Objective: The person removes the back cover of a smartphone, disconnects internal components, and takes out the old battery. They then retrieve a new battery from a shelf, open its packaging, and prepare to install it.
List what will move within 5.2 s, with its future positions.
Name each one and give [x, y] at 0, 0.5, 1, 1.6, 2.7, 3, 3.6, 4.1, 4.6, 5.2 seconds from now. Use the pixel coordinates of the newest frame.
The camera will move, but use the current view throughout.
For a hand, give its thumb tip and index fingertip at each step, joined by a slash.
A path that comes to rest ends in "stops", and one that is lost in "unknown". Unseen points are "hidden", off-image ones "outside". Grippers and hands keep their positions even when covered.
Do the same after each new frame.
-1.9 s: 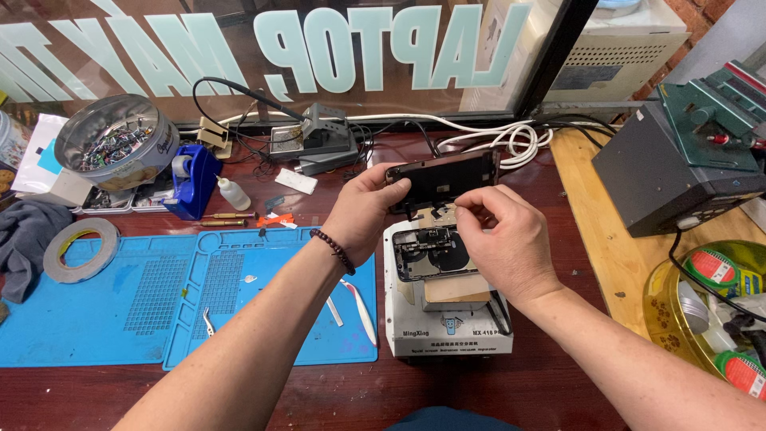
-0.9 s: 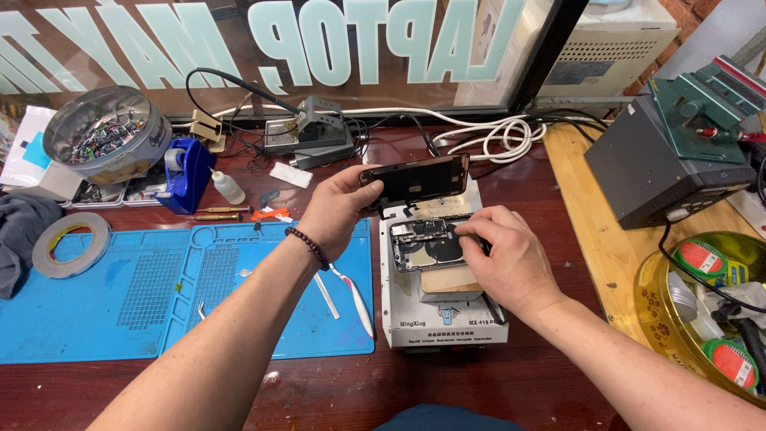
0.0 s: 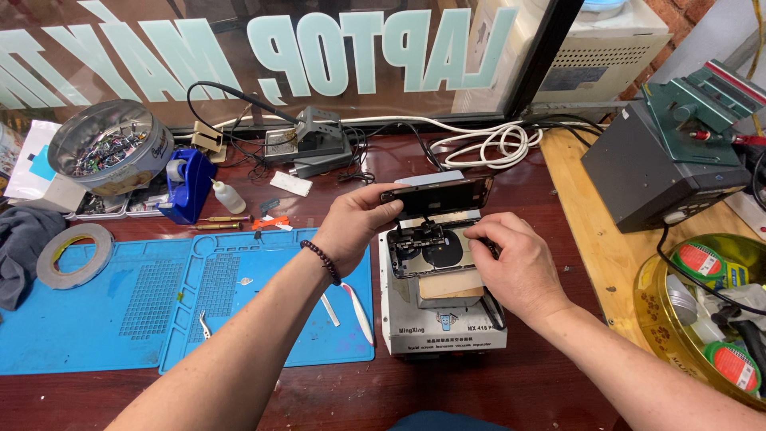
black phone screen panel: [437, 198] [444, 204] [447, 210] [450, 211] [449, 209] [448, 208] [444, 207] [440, 211] [444, 210] [435, 219]
left hand: [399, 204]/[408, 189] [407, 209]/[419, 196] [405, 212]/[418, 198] [410, 213]/[423, 199] [412, 215]/[423, 199] [411, 215]/[422, 199] [412, 209]/[420, 202] [418, 215]/[420, 204] [412, 195]/[422, 209] [206, 216]/[197, 230]
right hand: [475, 244]/[469, 236] [450, 242]/[440, 230] [447, 260]/[433, 248] [451, 256]/[435, 245] [439, 255]/[441, 253] [435, 259]/[435, 255] [496, 225]/[499, 200] [489, 197]/[480, 190] [467, 209]/[461, 186] [459, 225]/[452, 209]

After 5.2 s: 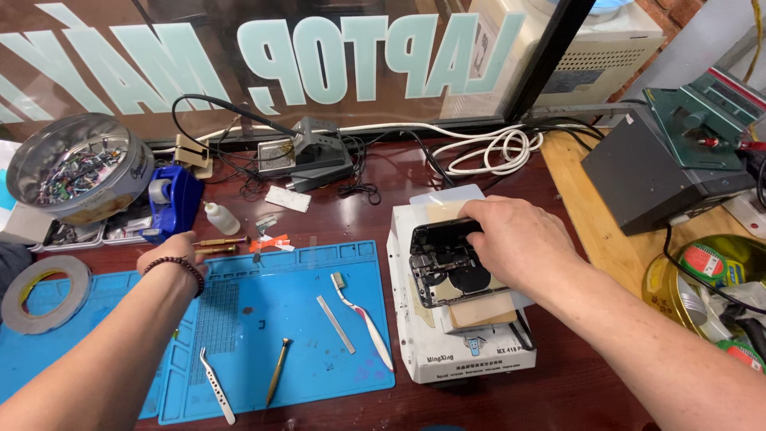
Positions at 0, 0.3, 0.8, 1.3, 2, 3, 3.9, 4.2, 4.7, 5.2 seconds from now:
black phone screen panel: [450, 235] [446, 233] [451, 234] [462, 240] [466, 238] [468, 231] stops
blue tape dispenser: [172, 204] [171, 203] [158, 231] [347, 189] [465, 202] stops
left hand: [191, 234]/[182, 249] [185, 229]/[150, 244] [163, 264]/[130, 271] [300, 226]/[285, 198] [412, 212]/[400, 194] [373, 276]/[382, 269] [405, 281]/[400, 276] [436, 298]/[442, 243] [434, 285]/[442, 237] [431, 286]/[440, 238]
right hand: [474, 238]/[463, 222] [476, 242]/[471, 227] [477, 234]/[473, 214] [492, 235]/[492, 219] [497, 223]/[497, 209] [477, 272]/[464, 261] [461, 256]/[460, 254] [466, 255]/[461, 250] [470, 259]/[463, 251] [476, 269]/[459, 257]

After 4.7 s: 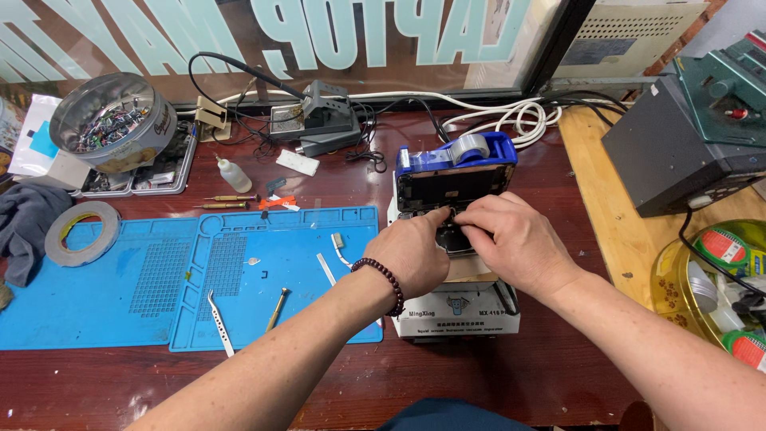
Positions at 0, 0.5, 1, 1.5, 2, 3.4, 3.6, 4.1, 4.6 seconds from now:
left hand: [430, 251]/[443, 207] [426, 252]/[441, 207] [426, 250]/[442, 209] [426, 252]/[443, 213] [429, 251]/[445, 208] [489, 202]/[486, 214] [563, 211]/[558, 227] outside unknown
right hand: [468, 228]/[462, 221] [474, 240]/[459, 227] [469, 240]/[460, 229] [469, 242]/[460, 227] [470, 241]/[460, 235] [528, 189]/[499, 210] [591, 216]/[553, 229] outside unknown

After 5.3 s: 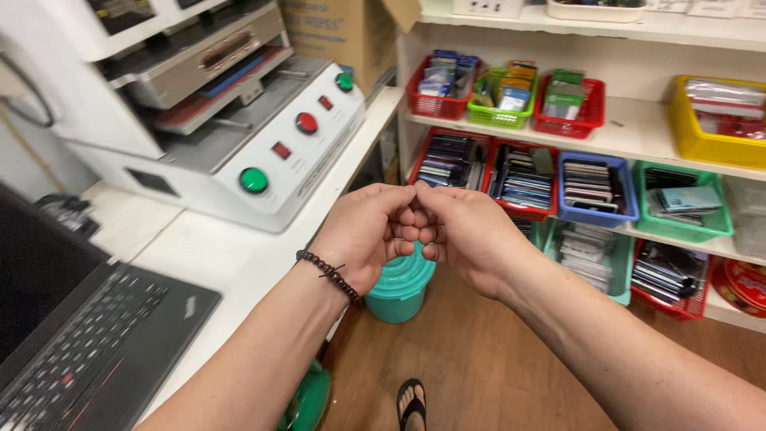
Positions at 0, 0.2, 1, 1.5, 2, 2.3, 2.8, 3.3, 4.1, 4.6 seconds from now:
white cardboard box printed 'Glass Products': [487, 7] [487, 7] [487, 7] [487, 7] outside outside outside stops
left hand: [408, 187]/[408, 203] [447, 155]/[445, 169] [441, 75]/[441, 85] outside/[442, 16] outside outside/[465, 24] [428, 19]/[429, 20] [422, 29]/[401, 20] [425, 30]/[406, 14] [421, 31]/[413, 25]
right hand: [421, 185]/[409, 210] [457, 152]/[445, 177] [448, 75]/[441, 92] [473, 8]/[460, 19] [484, 27]/[479, 17] [476, 33]/[467, 35] [454, 33]/[447, 40] [450, 26]/[446, 25] [457, 65]/[452, 36] outside

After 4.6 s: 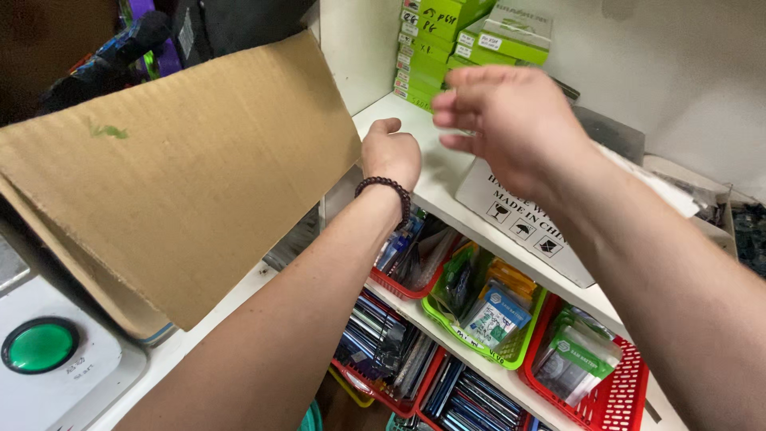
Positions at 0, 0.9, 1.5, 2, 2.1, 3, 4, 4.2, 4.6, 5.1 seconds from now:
green and white battery box: hidden hidden hidden hidden hidden [397, 101] [369, 254] [327, 286] [180, 378] outside
left hand: [401, 140]/[394, 120] [416, 79]/[421, 80] [431, 74]/[439, 80] [416, 85]/[433, 89] [417, 85]/[430, 90] [406, 96]/[387, 110] [303, 291]/[322, 279] [252, 332]/[266, 323] outside unknown
right hand: [460, 86]/[449, 81] [455, 62]/[433, 54] [440, 49]/[408, 55] [446, 29]/[418, 20] [443, 27]/[431, 7] [431, 18]/[407, 22] [387, 207]/[384, 202] [351, 242]/[337, 247] [186, 327]/[170, 323] unknown

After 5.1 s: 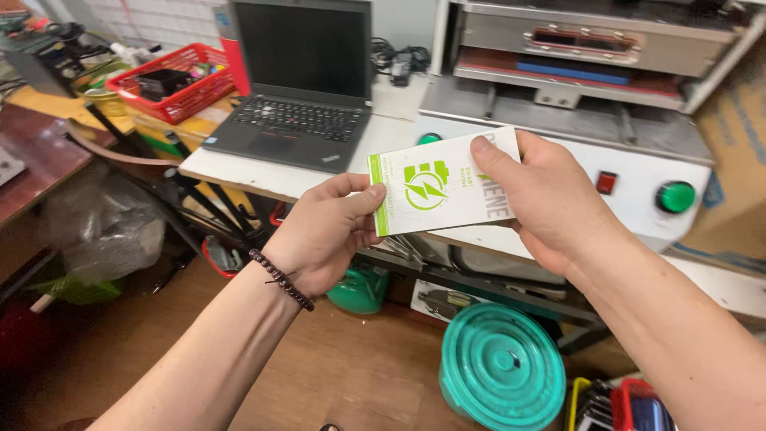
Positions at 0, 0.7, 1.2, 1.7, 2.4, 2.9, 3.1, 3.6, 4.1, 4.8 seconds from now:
green and white battery box: [445, 182] [176, 140] [7, 141] outside outside outside outside outside outside outside
left hand: [379, 187]/[384, 189] [120, 164]/[137, 162] outside outside outside outside outside outside outside outside
right hand: [479, 143]/[460, 146] [176, 100]/[179, 111] outside outside outside outside outside outside outside outside

